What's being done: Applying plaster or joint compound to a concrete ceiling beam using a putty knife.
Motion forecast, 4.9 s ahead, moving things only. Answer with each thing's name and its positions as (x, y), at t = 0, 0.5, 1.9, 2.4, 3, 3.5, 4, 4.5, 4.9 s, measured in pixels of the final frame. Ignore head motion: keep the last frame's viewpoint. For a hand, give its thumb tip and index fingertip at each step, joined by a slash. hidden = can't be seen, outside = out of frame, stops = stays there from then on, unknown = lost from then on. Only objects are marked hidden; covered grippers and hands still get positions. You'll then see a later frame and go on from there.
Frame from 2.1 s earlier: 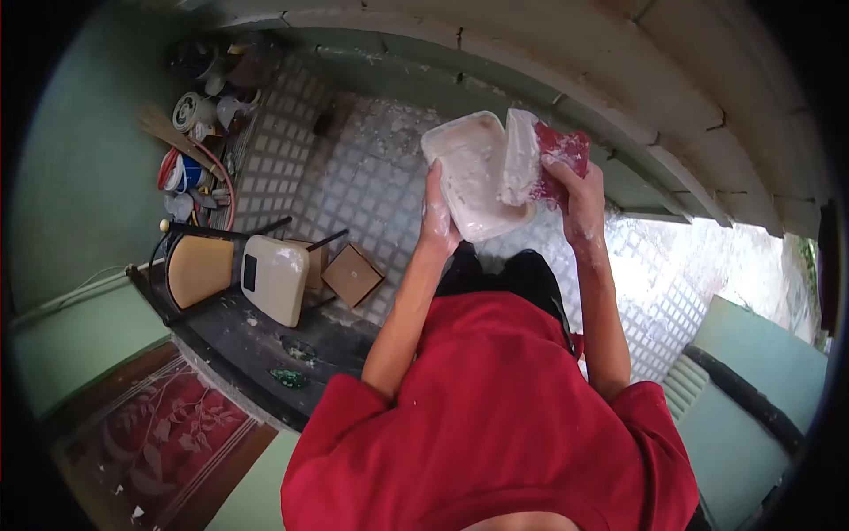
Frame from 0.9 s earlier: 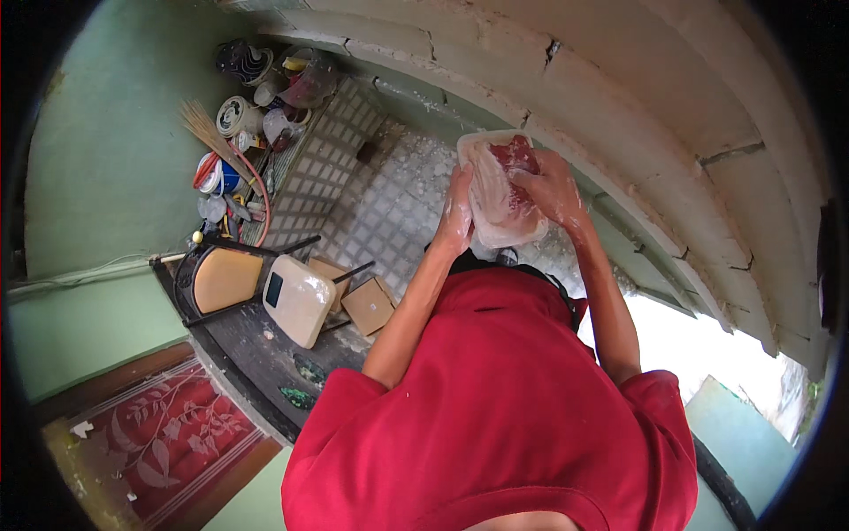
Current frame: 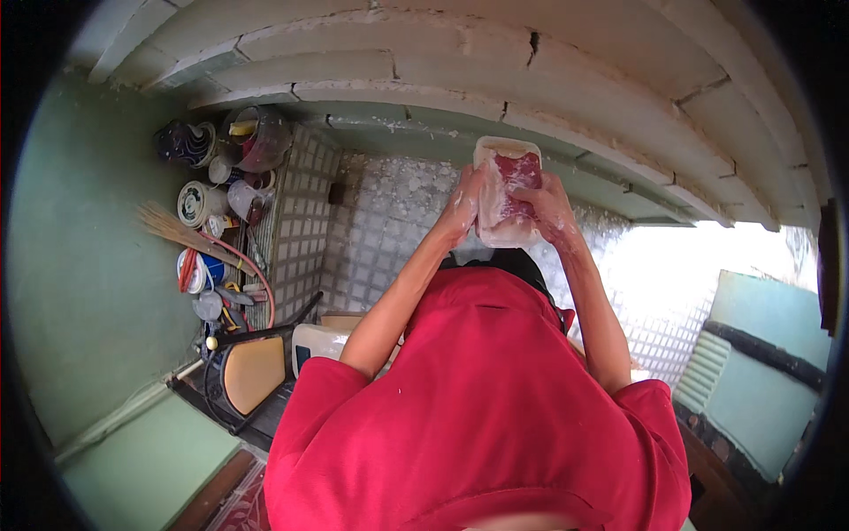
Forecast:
white rectangular plaster tub: (507, 192) (546, 191) (499, 226) (501, 228) (494, 242) (469, 260) (487, 268) stops
red putty scraper: (509, 189) (557, 186) (593, 141) (612, 128) (608, 144) (619, 145) (625, 121) (613, 113) (613, 116)
left hand: (480, 167)/(488, 165) (523, 158)/(537, 162) (477, 209)/(477, 207) (480, 211)/(481, 209) (471, 227)/(474, 222) (442, 247)/(449, 241) (461, 256)/(467, 251) stops
right hand: (513, 193)/(506, 180) (565, 189)/(558, 175) (597, 147)/(595, 142) (612, 129)/(610, 124) (611, 147)/(609, 142) (617, 150)/(618, 141) (604, 137)/(619, 123) (592, 124)/(600, 109) (594, 134)/(601, 118)

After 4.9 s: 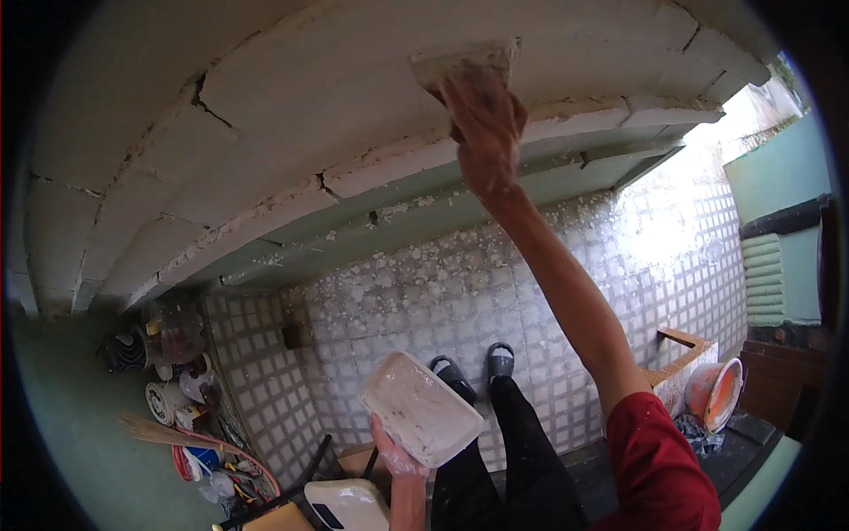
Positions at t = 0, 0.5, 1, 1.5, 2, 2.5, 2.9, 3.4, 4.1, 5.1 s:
white rectangular plaster tub: (422, 409) (432, 415) (432, 422) (433, 428) (419, 424) (423, 425) (421, 427) (419, 430) (420, 430) (409, 432)
red putty scraper: (466, 72) (453, 69) (474, 66) (504, 93) (405, 108) (450, 75) (487, 85) (381, 113) (493, 95) (388, 92)
right hand: (462, 122)/(446, 88) (447, 109)/(427, 76) (467, 113)/(454, 79) (501, 118)/(499, 96) (402, 132)/(401, 110) (444, 102)/(442, 82) (479, 121)/(471, 105) (395, 139)/(392, 116) (487, 121)/(487, 104) (382, 120)/(373, 101)

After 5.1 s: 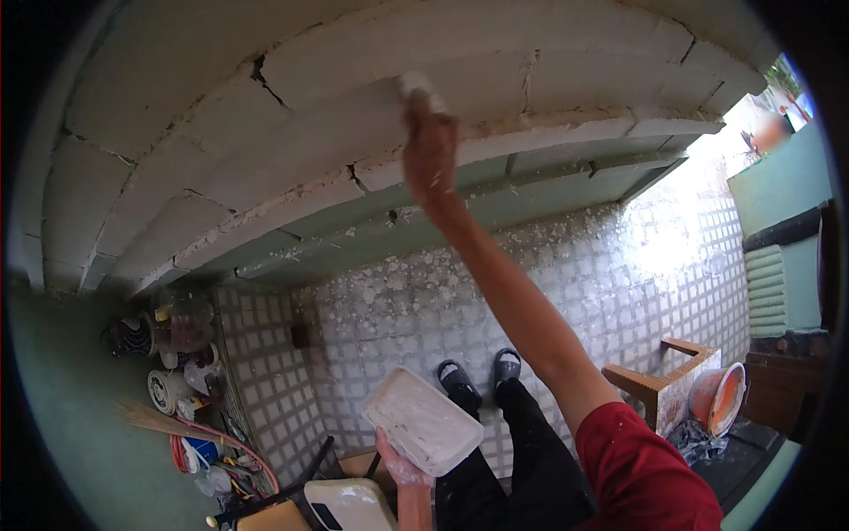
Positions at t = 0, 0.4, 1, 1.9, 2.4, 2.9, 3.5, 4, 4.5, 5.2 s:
white rectangular plaster tub: (423, 421) (416, 424) (410, 426) hidden hidden hidden (387, 419) (382, 417) (374, 423) (363, 432)
red putty scraper: (419, 96) (500, 93) (440, 97) (440, 153) (416, 156) (387, 112) (513, 96) (403, 126) (363, 156) (359, 120)
right hand: (413, 120)/(406, 103) (485, 102)/(483, 94) (436, 125)/(428, 91) (437, 172)/(428, 143) (415, 170)/(402, 144) (402, 138)/(376, 108) (507, 122)/(509, 101) (419, 145)/(411, 119) (378, 162)/(359, 134) (377, 153)/(359, 128)

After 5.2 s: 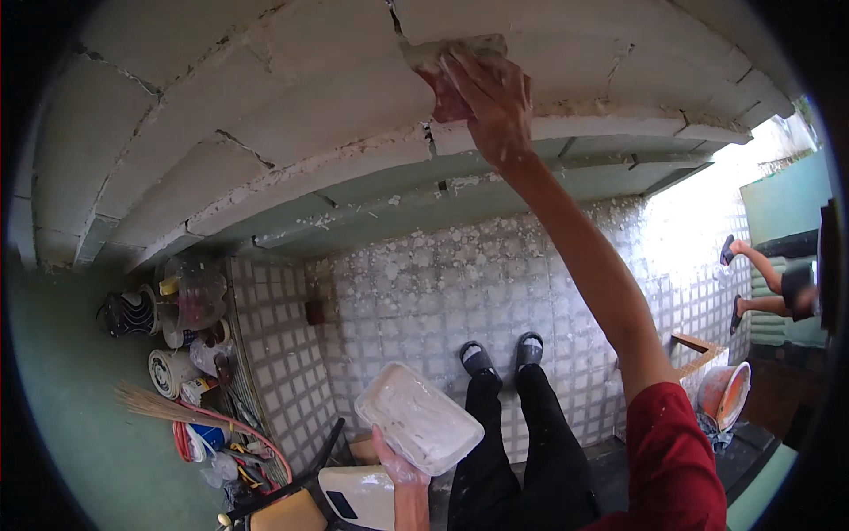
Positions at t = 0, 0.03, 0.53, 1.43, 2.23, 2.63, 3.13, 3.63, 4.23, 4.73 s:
white rectangular plaster tub: (419, 418) (420, 417) (425, 420) hidden (386, 419) (394, 421) (410, 423) (401, 434) (389, 442) (379, 450)
red putty scraper: (455, 72) (454, 70) (599, 85) (500, 131) (460, 76) (485, 95) (498, 112) (552, 102) (435, 103) (436, 175)
right hand: (469, 110)/(456, 80) (466, 103)/(453, 73) (580, 102)/(574, 90) (496, 128)/(492, 130) (449, 73)/(441, 78) (469, 86)/(460, 92) (481, 95)/(475, 100) (537, 117)/(542, 103) (436, 136)/(432, 101) (434, 180)/(431, 159)

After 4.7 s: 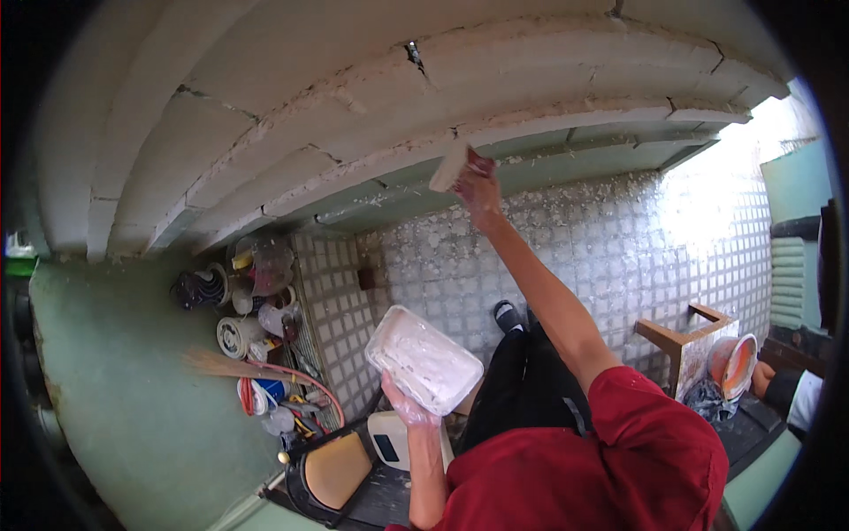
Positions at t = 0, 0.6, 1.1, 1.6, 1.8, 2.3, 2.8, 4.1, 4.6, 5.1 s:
white rectangular plaster tub: (423, 360) (396, 365) (348, 358) (360, 362) (365, 364) hidden hidden hidden (401, 374) (403, 375)
red putty scraper: (460, 167) (435, 141) (423, 111) (422, 127) (418, 137) (397, 130) (437, 110) (537, 90) (391, 126) (407, 113)
left hand: (381, 372)/(399, 344) (352, 379)/(373, 351) (310, 368)/(331, 344) unknown
right hand: (459, 171)/(456, 156) (429, 134)/(428, 140) (418, 105)/(420, 106) (411, 117)/(413, 115) (409, 133)/(414, 127) (397, 134)/(397, 126) (424, 119)/(435, 104) (529, 105)/(531, 84) (396, 149)/(392, 127) (419, 131)/(398, 109)

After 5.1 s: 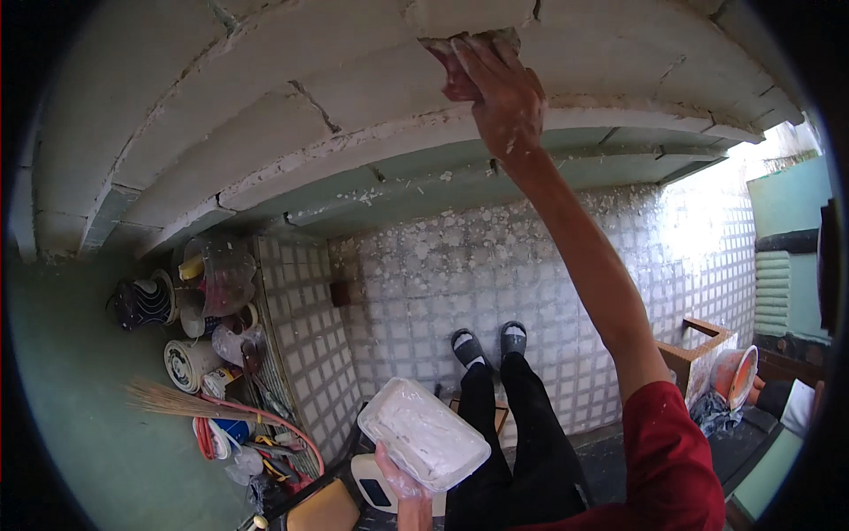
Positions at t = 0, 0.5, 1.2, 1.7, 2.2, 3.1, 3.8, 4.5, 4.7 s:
white rectangular plaster tub: (423, 434) (413, 438) (421, 438) (417, 441) (414, 441) (410, 437) (403, 444) (396, 451) (395, 454)
red putty scraper: (467, 60) (465, 105) (536, 67) (427, 86) (459, 111) (385, 107) (361, 112) (388, 116) (421, 103)
right hand: (476, 90)/(458, 49) (475, 116)/(451, 87) (531, 87)/(532, 61) (445, 110)/(416, 71) (479, 129)/(466, 105) (409, 128)/(403, 102) (388, 124)/(366, 94) (410, 133)/(379, 112) (415, 127)/(410, 109)

